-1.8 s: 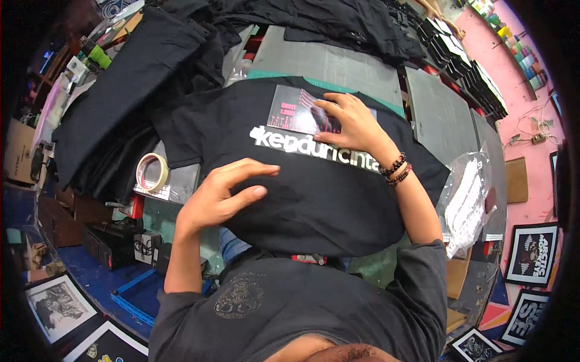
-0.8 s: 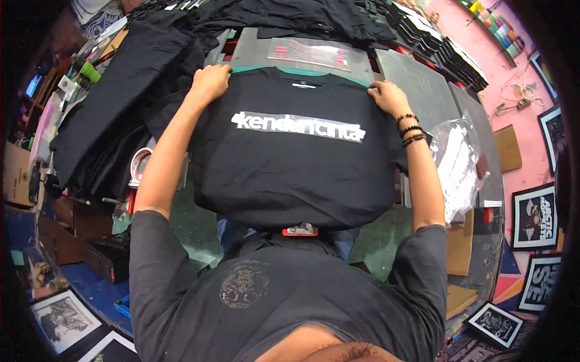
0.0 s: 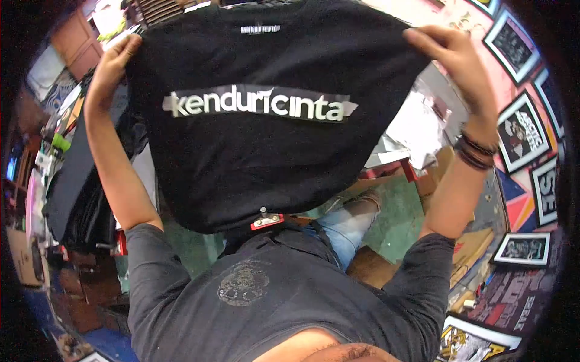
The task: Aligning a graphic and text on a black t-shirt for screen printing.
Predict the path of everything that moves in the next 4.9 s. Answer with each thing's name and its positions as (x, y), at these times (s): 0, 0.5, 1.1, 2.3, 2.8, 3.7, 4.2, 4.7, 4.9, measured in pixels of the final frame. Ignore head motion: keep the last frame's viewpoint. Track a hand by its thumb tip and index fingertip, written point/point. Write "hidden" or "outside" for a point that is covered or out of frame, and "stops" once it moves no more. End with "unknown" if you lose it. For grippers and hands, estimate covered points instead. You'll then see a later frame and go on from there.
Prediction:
black kenduricinta t-shirt: (263, 118) (430, 156) (475, 213) (483, 214) (483, 212) hidden hidden (243, 144) (242, 140)
left hand: (138, 39)/(144, 44) outside (499, 71)/(494, 76) (508, 84)/(501, 79) (509, 82)/(503, 77) unknown

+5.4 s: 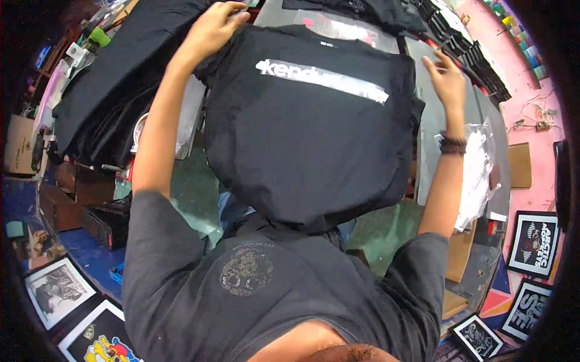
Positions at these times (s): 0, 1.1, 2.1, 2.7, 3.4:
black kenduricinta t-shirt: (310, 125) (301, 154) (319, 89) (314, 107) (311, 107)
left hand: (243, 14)/(241, 9) (152, 207)/(149, 171) (235, 67)/(231, 48) (117, 148)/(118, 138) (226, 114)/(225, 100)
right hand: (425, 59)/(433, 57) (431, 251)/(431, 227) (413, 108)/(426, 96) (482, 222)/(484, 212) (429, 151)/(432, 143)

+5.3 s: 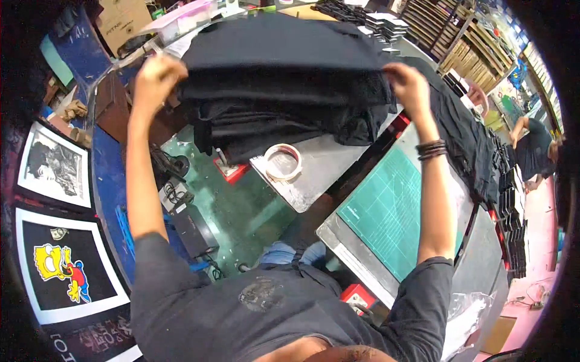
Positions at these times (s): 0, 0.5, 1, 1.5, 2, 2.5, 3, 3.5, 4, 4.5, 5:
black t-shirt with small TAHUN logo: hidden hidden hidden (451, 121) (446, 119) (448, 117) (442, 199) (415, 211) (371, 249) (376, 234) (394, 238)
crumpled black t-shirt: hidden hidden hidden hidden hidden hidden (477, 171) (477, 171) (477, 171) (467, 145) (470, 145)
left hand: (178, 69)/(179, 67) (305, 158)/(305, 152) (382, 246)/(384, 240) (384, 240)/(383, 234) (386, 240)/(383, 234) (387, 238)/(384, 232) (387, 189)/(395, 200) (393, 239)/(387, 204) (321, 250)/(340, 245) (341, 244)/(355, 244) (367, 255)/(393, 219)
right hand: (393, 76)/(388, 65) (512, 280)/(527, 236) unknown

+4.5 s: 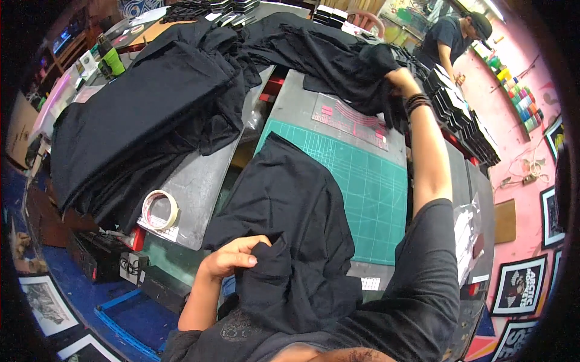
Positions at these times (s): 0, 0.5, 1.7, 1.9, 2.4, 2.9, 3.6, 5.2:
black t-shirt with small TAHUN logo: (285, 231) (294, 236) (333, 236) (337, 235) (330, 218) (335, 223) (345, 268) (352, 276)
left hand: (250, 263)/(269, 251) (272, 270)/(283, 216) (276, 176)/(274, 161) (267, 154)/(261, 148) (250, 126)/(270, 137) (234, 106)/(246, 113) (303, 350)/(305, 339) (233, 313)/(233, 288)
right hand: (384, 72)/(395, 71) (357, 93)/(344, 72) (451, 197)/(459, 190) (461, 193)/(458, 188) (461, 167)/(459, 152) (455, 185)/(444, 189) (430, 251)/(434, 245) (403, 267)/(393, 265)

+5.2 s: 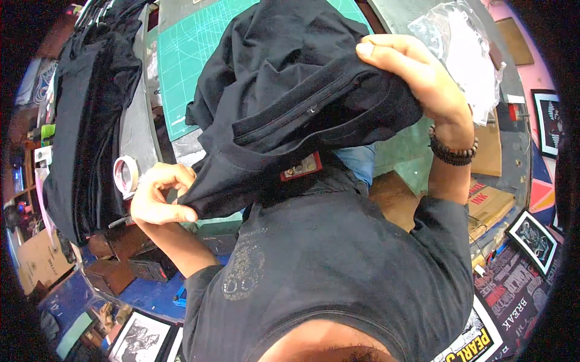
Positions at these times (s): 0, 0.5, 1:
black t-shirt with small TAHUN logo: (290, 100) (160, 4) (49, 71)

